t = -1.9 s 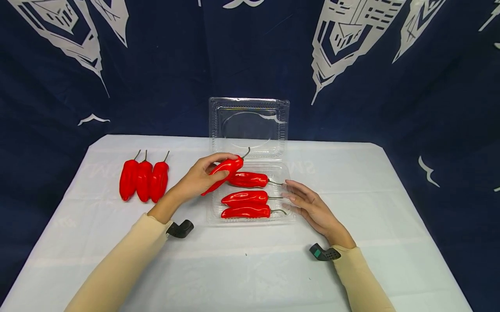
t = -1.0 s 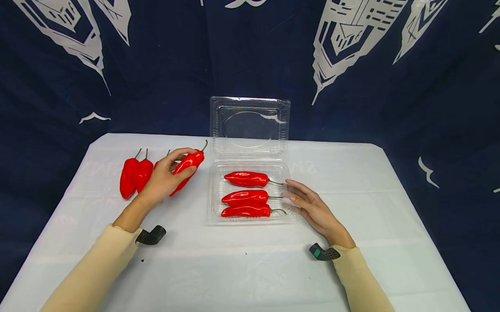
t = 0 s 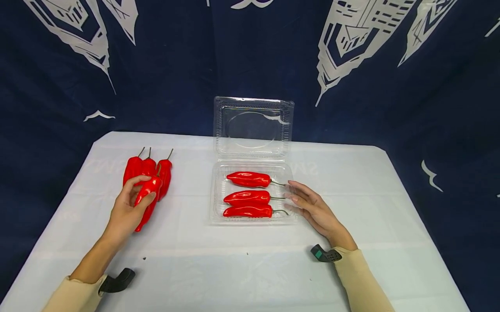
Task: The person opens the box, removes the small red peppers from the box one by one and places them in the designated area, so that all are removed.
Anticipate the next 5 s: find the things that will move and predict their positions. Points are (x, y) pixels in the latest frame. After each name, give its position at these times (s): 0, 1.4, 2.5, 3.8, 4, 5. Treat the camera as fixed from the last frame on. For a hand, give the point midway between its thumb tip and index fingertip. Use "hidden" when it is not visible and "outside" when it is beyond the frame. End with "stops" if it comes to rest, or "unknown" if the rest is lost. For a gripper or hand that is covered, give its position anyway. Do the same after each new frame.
red pepper: (147, 201) (153, 232) (156, 232) (158, 240) stops
left hand: (159, 185) (159, 218) (162, 219) (159, 195) (164, 188) (227, 170)

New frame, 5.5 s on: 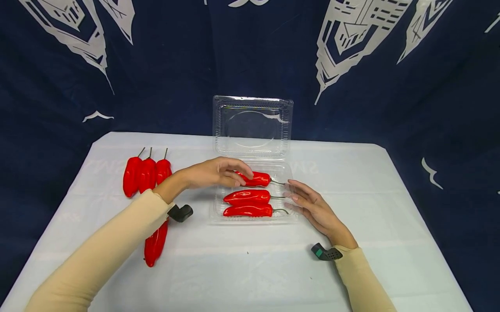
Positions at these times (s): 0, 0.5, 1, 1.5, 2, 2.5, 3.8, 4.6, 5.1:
red pepper: (248, 197) (248, 197) (248, 198) (248, 199) (248, 199) (248, 197) (229, 186) (203, 183) (185, 185)
left hand: (251, 181) (256, 188) (260, 195) (260, 196) (259, 199) (260, 197) (240, 185) (214, 176) (196, 178)

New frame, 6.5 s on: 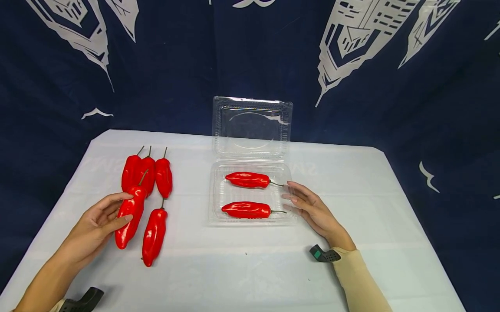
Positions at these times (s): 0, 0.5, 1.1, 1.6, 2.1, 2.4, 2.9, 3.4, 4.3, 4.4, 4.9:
red pepper: (130, 217) (129, 229) (132, 233) (137, 233) (137, 235) (138, 236) (138, 235) (141, 234) stops
left hand: (139, 206) (135, 218) (138, 222) (141, 224) (142, 224) (142, 223) (141, 223) (140, 222) (138, 222) (136, 222) (132, 215)

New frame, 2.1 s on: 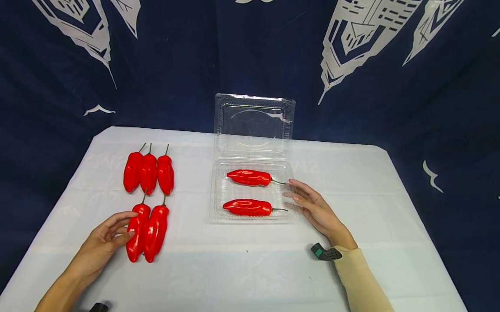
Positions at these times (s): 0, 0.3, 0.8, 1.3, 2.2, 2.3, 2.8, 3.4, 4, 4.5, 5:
left hand: (143, 221) (144, 220) (143, 220) (141, 219) (140, 219) (138, 219) (134, 212) (146, 192) (194, 168) (229, 172) (248, 188)

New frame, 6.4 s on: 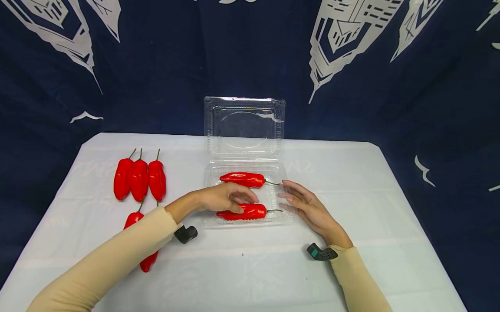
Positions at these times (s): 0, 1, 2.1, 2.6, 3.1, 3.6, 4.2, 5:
red pepper: (243, 212) (244, 214) (241, 208) (233, 203) (224, 201) (205, 199) (151, 200) (100, 229)
left hand: (256, 207) (259, 212) (257, 204) (249, 199) (239, 196) (221, 191) (165, 188) (107, 209)

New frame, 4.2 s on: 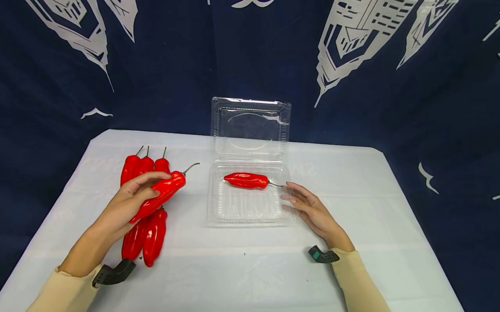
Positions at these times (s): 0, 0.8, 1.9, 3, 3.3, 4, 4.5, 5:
red pepper: (159, 196) (107, 223) (111, 230) (114, 234) stops
left hand: (172, 185) (114, 204) (119, 212) (122, 219) (122, 218) (123, 220) (112, 215) (112, 202)

